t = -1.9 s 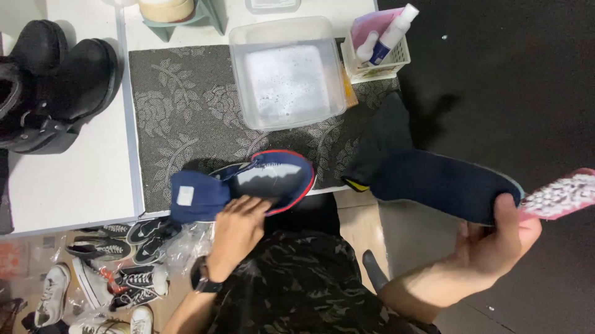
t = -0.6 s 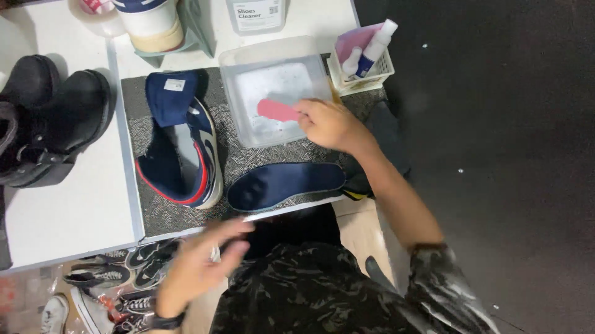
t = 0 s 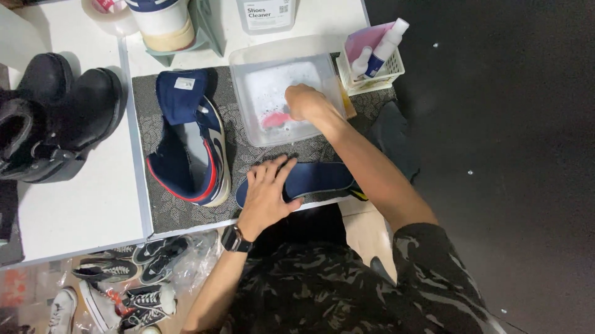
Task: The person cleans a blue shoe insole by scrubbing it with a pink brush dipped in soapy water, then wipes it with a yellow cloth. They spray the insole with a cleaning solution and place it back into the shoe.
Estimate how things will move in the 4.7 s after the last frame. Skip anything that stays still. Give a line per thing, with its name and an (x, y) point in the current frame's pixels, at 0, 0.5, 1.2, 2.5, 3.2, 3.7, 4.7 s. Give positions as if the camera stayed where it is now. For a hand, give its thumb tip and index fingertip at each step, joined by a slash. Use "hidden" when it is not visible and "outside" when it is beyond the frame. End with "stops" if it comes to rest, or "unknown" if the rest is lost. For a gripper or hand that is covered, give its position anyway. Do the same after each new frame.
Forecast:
navy blue insole: (302, 178) (305, 171) (301, 171) (298, 176) (302, 169) stops
pink scrub brush: (280, 119) (278, 112) (285, 102) (301, 97) (288, 181) (282, 178) (289, 164)
left hand: (302, 201)/(296, 160) (313, 190)/(298, 163) (279, 204)/(267, 187) (260, 201)/(259, 190) (267, 202)/(252, 189) (255, 202)/(251, 189) (254, 202)/(247, 199)
right hand: (299, 113)/(296, 110) (298, 107)/(292, 109) (312, 104)/(305, 104) (337, 99)/(319, 100) (307, 210)/(295, 180) (299, 203)/(286, 172) (293, 183)/(294, 164)

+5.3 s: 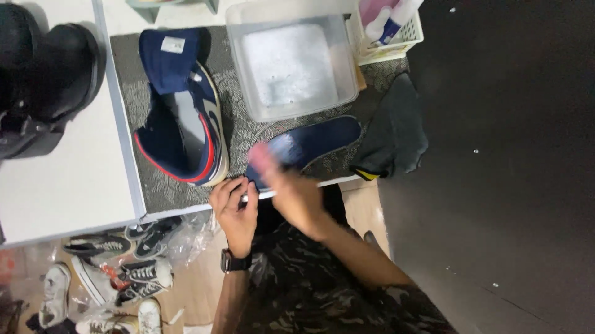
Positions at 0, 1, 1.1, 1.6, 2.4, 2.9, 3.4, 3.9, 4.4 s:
pink scrub brush: (265, 161) (252, 179) (268, 161) (264, 170) (258, 183) (256, 172) (278, 166) (297, 167) (278, 179)
left hand: (253, 183)/(248, 182) (253, 185)/(226, 187) (253, 186)/(221, 188) (243, 195)/(219, 188) (251, 188)/(223, 181) (251, 189)/(224, 185) (240, 192)/(235, 181) (256, 180)/(249, 167) (263, 183)/(249, 166)
right hand: (282, 170)/(274, 151) (260, 194)/(251, 174) (274, 179)/(260, 154) (265, 184)/(260, 165) (265, 197)/(264, 197) (266, 191)/(265, 187) (285, 182)/(283, 165) (305, 185)/(286, 160) (281, 199)/(279, 185)

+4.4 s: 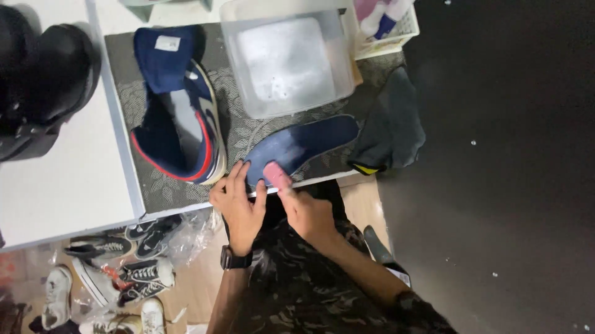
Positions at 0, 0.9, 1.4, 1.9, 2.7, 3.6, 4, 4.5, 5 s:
navy blue insole: (299, 144) (305, 138) (303, 140) (298, 163) (292, 153) (296, 148) (298, 154) stops
pink scrub brush: (278, 176) (280, 154) (275, 164) (307, 141) (275, 92) (276, 93) (279, 66) (295, 68) (325, 56)
left hand: (263, 181)/(249, 163) (263, 178)/(254, 175) (270, 174)/(264, 177) (271, 197)/(269, 212) (241, 190)/(227, 177) (247, 182)/(237, 172) (244, 184)/(243, 174) (248, 182)/(246, 175) (243, 181)/(244, 180)
right hand: (281, 197)/(279, 183) (298, 180)/(288, 162) (282, 185)/(277, 163) (311, 168)/(307, 157) (306, 72)/(289, 88) (305, 76)/(291, 90) (325, 73)/(313, 66) (337, 75)/(320, 66) (361, 69)/(324, 60)

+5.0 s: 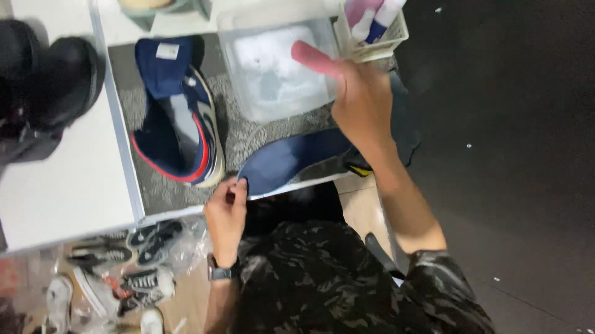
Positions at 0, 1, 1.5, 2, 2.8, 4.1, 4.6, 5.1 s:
navy blue insole: (296, 156) (294, 153) (286, 163) (288, 168) (289, 167) (289, 164) (288, 160) (289, 155)
pink scrub brush: (316, 59) (282, 158) (286, 160) (299, 154) (311, 150) (344, 143) (347, 143) (343, 146)
left hand: (241, 182)/(242, 182) (257, 177)/(256, 189) (252, 188)/(253, 201) (258, 196)/(259, 205) (254, 195)/(254, 206) (252, 192)/(250, 201) (249, 183)/(244, 188) (245, 175)/(233, 168)
right hand: (350, 72)/(315, 63) (284, 177)/(287, 166) (292, 179)/(293, 157) (304, 182)/(309, 151) (317, 172)/(318, 159) (340, 161)/(345, 159) (344, 164)/(355, 146) (345, 162)/(353, 148)

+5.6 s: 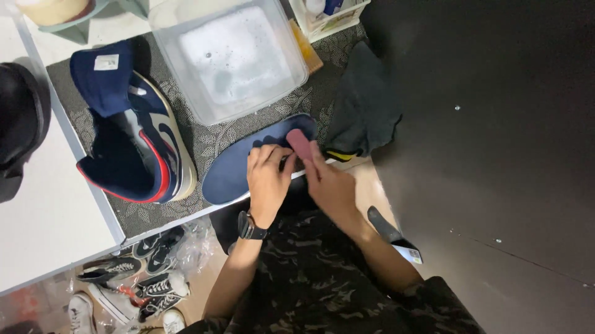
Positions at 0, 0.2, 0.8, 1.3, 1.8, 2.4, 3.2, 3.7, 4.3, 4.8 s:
pink scrub brush: (300, 145) (293, 150) (279, 131) (310, 133) (297, 120) (295, 131) (296, 139) (309, 118) (294, 142) (299, 149)
left hand: (293, 154)/(290, 152) (277, 152)/(280, 142) (271, 155)/(252, 128) (265, 158)/(249, 133) (267, 155)/(256, 134) (264, 162)/(252, 139) (265, 166)/(245, 146) (264, 161)/(243, 137) (267, 165)/(244, 141) (267, 165)/(245, 142)
right hand: (306, 163)/(310, 142) (302, 169)/(304, 147) (287, 157)/(291, 129) (313, 154)/(321, 135) (299, 143)/(301, 134) (302, 154)/(306, 132) (302, 166)/(304, 139) (320, 130)/(325, 126) (314, 129)/(293, 134) (320, 132)/(312, 137)

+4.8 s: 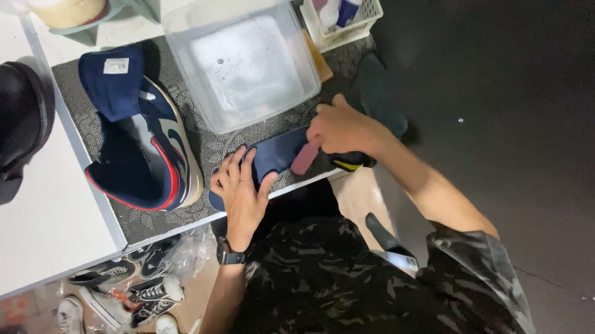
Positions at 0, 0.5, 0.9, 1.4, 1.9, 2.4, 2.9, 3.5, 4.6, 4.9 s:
navy blue insole: (268, 158) (264, 156) (271, 157) (266, 161) (265, 160) (230, 201) (282, 180) (266, 177) (274, 162) (273, 161)
pink scrub brush: (307, 156) (286, 155) (291, 125) (260, 160) (253, 166) (382, 125) (339, 156) (299, 133) (274, 65) (244, 94)
left hand: (277, 173)/(254, 150) (277, 174)/(247, 148) (253, 189)/(232, 169) (242, 200)/(208, 194) (229, 202)/(214, 202) (193, 213)/(189, 203) (294, 153)/(306, 134) (224, 225)/(215, 227) (222, 190)/(217, 185) (220, 192)/(208, 183)
right hand: (328, 139)/(320, 144) (316, 148)/(303, 152) (317, 128)/(309, 128) (281, 159)/(279, 166) (279, 166)/(280, 171) (393, 137)/(386, 145) (347, 176)/(347, 171) (304, 149)/(306, 125) (299, 60)/(312, 69) (274, 67)/(261, 82)

